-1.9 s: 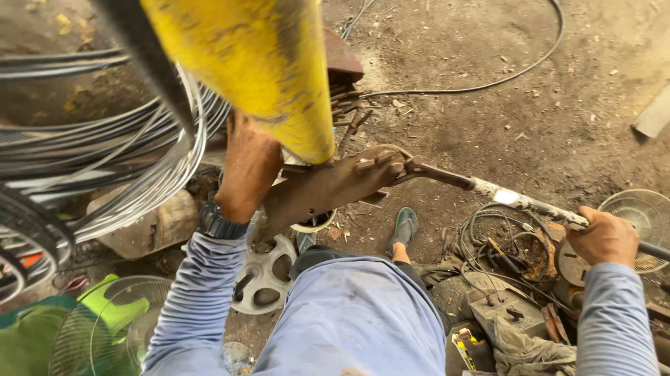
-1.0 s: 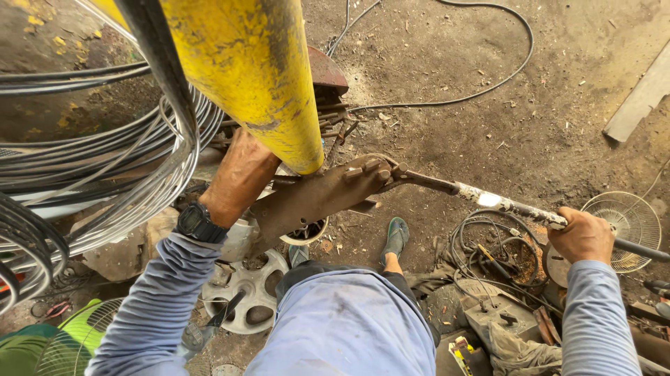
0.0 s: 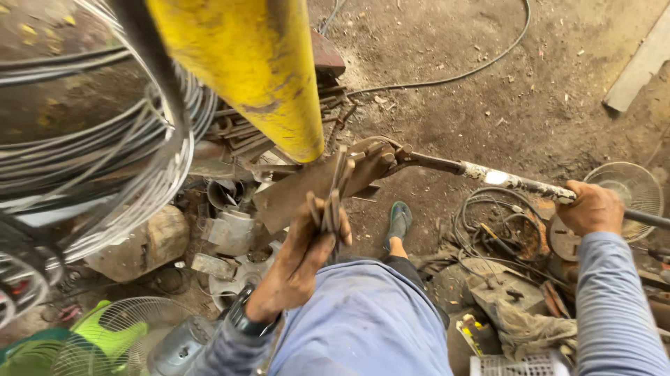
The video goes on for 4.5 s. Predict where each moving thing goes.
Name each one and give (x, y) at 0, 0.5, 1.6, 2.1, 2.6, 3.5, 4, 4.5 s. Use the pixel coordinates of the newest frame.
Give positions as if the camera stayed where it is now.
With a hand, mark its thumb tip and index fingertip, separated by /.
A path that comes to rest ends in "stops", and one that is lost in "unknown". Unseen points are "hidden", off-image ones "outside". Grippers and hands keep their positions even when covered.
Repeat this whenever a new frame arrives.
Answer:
long metal bender lever with chipped white pipe handle: (527, 185) (522, 185) (510, 95) (508, 93) (510, 89) (524, 102) (532, 139) (493, 236)
bundle of short rusty metal rods: (332, 204) (301, 179) (387, 166) (378, 174) (381, 163) (386, 152) (375, 155) (388, 147)
left hand: (326, 241)/(332, 208) (324, 189)/(317, 182) (384, 170)/(397, 151) (371, 188)/(370, 151) (370, 167)/(373, 150) (371, 164)/(377, 150) (354, 170)/(362, 156) (366, 151)/(368, 145)
right hand: (562, 191)/(572, 199) (564, 194)/(568, 209) (547, 82)/(549, 85) (537, 83)/(547, 83) (539, 86)/(533, 72) (556, 96)/(553, 87) (572, 154)/(565, 147) (514, 289)/(527, 289)

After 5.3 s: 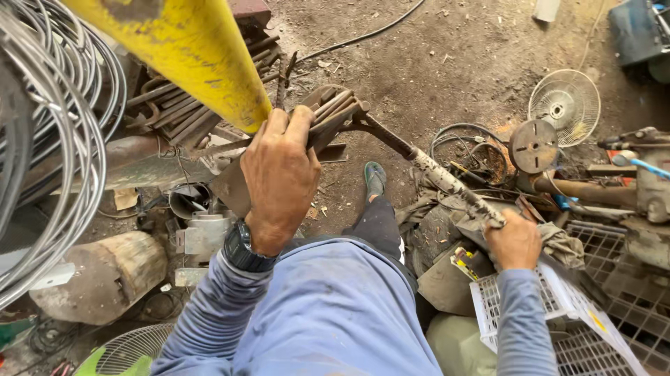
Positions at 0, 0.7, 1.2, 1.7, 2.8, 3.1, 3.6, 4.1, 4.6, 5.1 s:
long metal bender lever with chipped white pipe handle: (461, 190) (478, 82) (468, 53) (456, 34) (452, 28) (464, 47) (489, 88) (463, 179) (434, 207) (468, 177)
bundle of short rusty metal rods: (322, 113) (339, 66) (406, 58) (414, 69) (350, 89) (339, 93) (320, 86) (322, 91) (307, 128) (360, 129)
left hand: (306, 142)/(310, 119) (329, 95)/(318, 29) (385, 71)/(386, 33) (405, 61)/(400, 62) (345, 103)/(337, 81) (337, 99)/(330, 88) (317, 98)/(305, 79) (324, 102)/(314, 86) (310, 131)/(301, 120) (379, 138)/(374, 135)
right hand: (491, 219)/(501, 219) (512, 78)/(521, 77) (498, 42)/(500, 42) (486, 16)/(485, 18) (481, 12)/(470, 1) (496, 35)/(490, 29) (529, 99)/(529, 101) (494, 223)/(504, 224) (458, 251)/(464, 251) (506, 198)/(507, 211)

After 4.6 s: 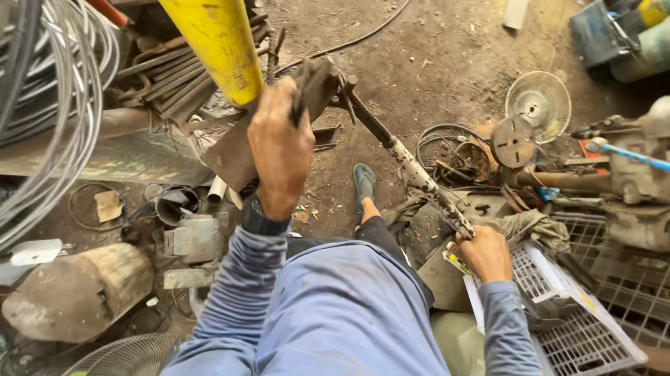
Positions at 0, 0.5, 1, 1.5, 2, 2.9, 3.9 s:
long metal bender lever with chipped white pipe handle: (431, 191) (464, 160) (474, 124) (477, 113) (474, 81) (432, 25) (431, 23)
bundle of short rusty metal rods: (299, 99) (354, 103) (389, 157) (361, 132) (326, 100) (317, 91) (320, 84)
left hand: (302, 103)/(293, 90) (374, 110)/(369, 110) (381, 170)/(389, 145) (281, 188)/(278, 181) (319, 125)/(327, 86) (306, 108)/(298, 71) (314, 99)/(306, 71)
right hand: (459, 234)/(465, 234) (503, 178)/(504, 191) (507, 131)/(513, 138) (513, 121)/(515, 125) (509, 78)/(508, 78) (458, 4)/(458, 4) (455, 8)/(451, 6)

